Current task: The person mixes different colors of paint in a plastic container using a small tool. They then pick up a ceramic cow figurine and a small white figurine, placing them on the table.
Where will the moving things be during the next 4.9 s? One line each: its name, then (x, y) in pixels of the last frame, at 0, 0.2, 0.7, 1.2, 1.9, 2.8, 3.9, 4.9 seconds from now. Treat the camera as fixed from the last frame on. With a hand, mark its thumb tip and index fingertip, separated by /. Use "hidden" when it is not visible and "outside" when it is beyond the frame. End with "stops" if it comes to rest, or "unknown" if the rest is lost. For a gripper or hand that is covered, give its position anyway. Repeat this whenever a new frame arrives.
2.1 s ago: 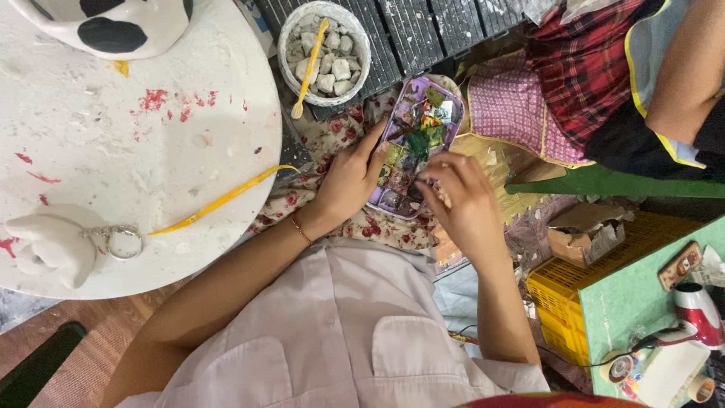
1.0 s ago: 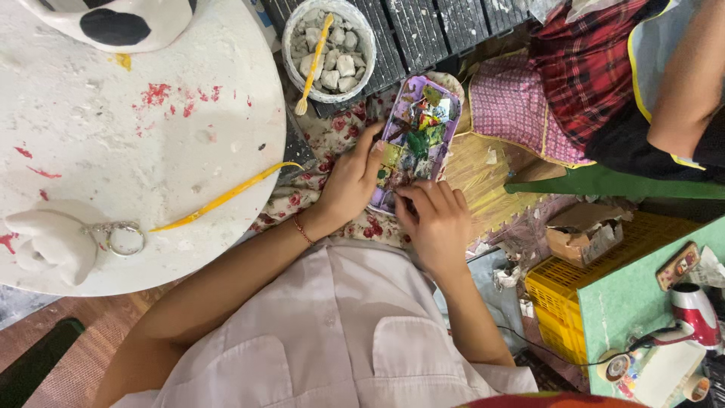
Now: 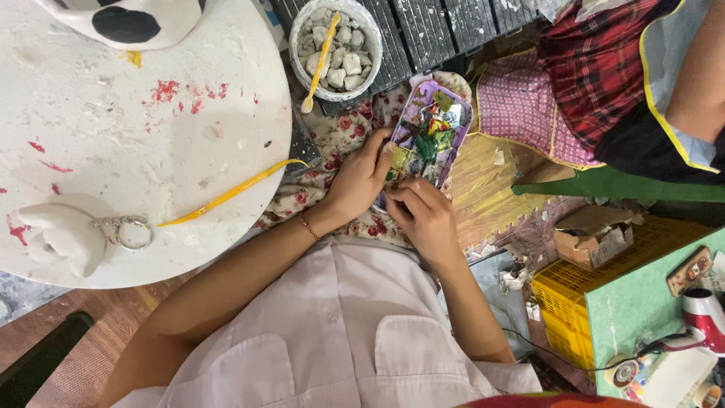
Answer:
right hand: (387, 199)/(394, 196) (391, 201)/(396, 194) (411, 177)/(417, 166) (395, 175)/(401, 164) (406, 179)/(407, 170) (399, 181)/(408, 175) (402, 181)/(412, 179) (402, 189)/(408, 180)

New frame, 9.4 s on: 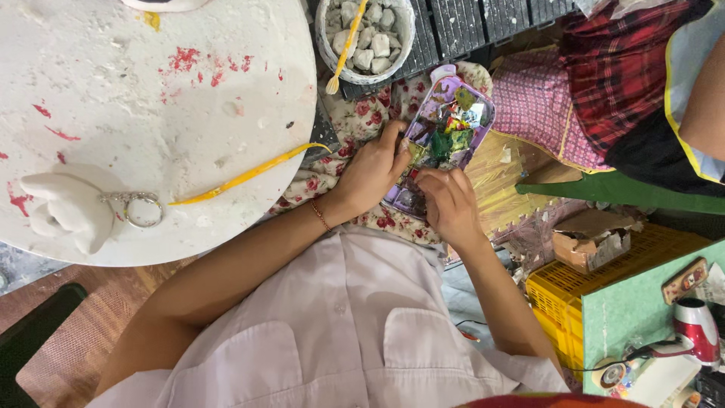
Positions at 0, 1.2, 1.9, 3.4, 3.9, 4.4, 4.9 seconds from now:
left hand: (408, 146)/(402, 127) (405, 146)/(399, 127) (408, 152)/(400, 132) (399, 144)/(389, 119) (402, 146)/(397, 123) stops
right hand: (427, 187)/(423, 181) (427, 190)/(418, 171) (431, 200)/(416, 181) (423, 196)/(429, 195) (430, 164)/(447, 160) (419, 192)/(409, 171) (407, 191)/(401, 176)

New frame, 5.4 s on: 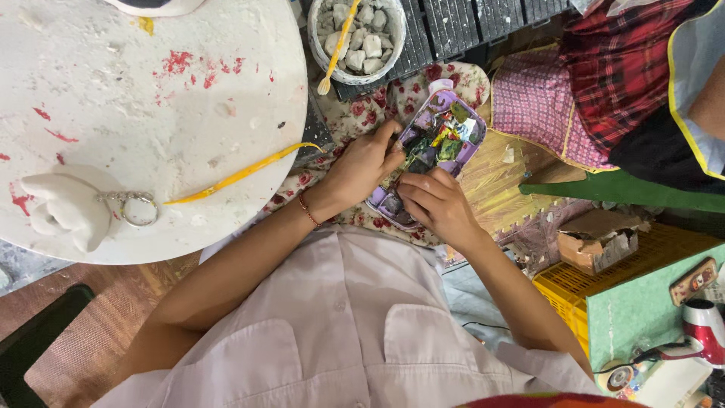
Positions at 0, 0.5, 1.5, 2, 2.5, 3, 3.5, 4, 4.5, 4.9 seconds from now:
purple plastic paint palette: (426, 158) (427, 151) (429, 144) stops
right hand: (404, 202)/(400, 191) (397, 199)/(403, 181) (404, 199)/(402, 183) (406, 184)/(409, 175) (410, 197)/(408, 179) (409, 188)/(416, 179) (410, 182)/(414, 171) (416, 192)/(413, 184) (413, 183)/(413, 172) (406, 191)/(409, 176)

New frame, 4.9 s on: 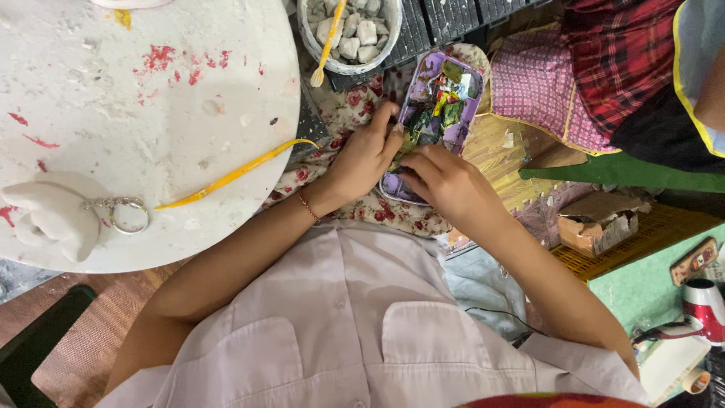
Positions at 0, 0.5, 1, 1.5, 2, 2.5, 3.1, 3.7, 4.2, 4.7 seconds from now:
right hand: (404, 182)/(406, 167) (415, 183)/(409, 167) (409, 164)/(417, 159) (401, 180)/(410, 158) (405, 177)/(410, 167) (411, 164)/(420, 156) (416, 164)/(426, 160) (416, 166)/(422, 165) (423, 162)/(430, 166) (405, 165)/(419, 153)

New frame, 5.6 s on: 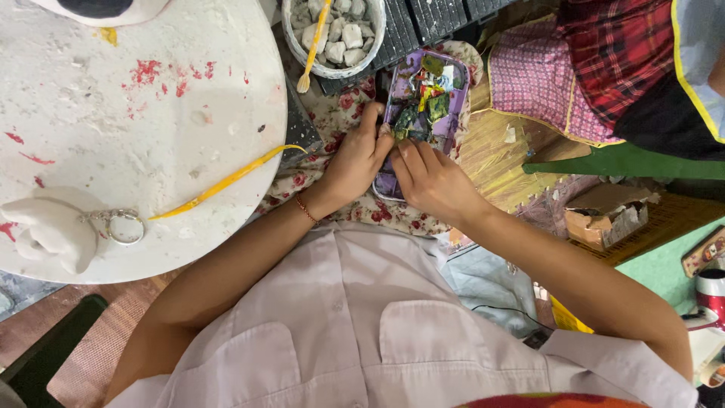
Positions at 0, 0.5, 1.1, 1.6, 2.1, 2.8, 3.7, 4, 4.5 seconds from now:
purple plastic paint palette: (420, 127) (419, 127) (420, 127) (423, 126) (424, 130) (442, 143) (486, 169) (476, 170) (443, 172)
left hand: (387, 133)/(383, 113) (387, 131)/(383, 111) (389, 131)/(385, 113) (392, 130)/(387, 115) (389, 133)/(387, 117) (406, 148)/(406, 135) (440, 169)/(450, 143) (440, 203)/(445, 155) (425, 230)/(436, 180)
right hand: (410, 172)/(400, 147) (400, 155)/(404, 148) (401, 157)/(406, 147) (402, 166)/(403, 156) (398, 167)/(409, 153) (407, 180)/(420, 170) (468, 213)/(490, 217) (497, 215)/(508, 208) (484, 232)/(508, 223)

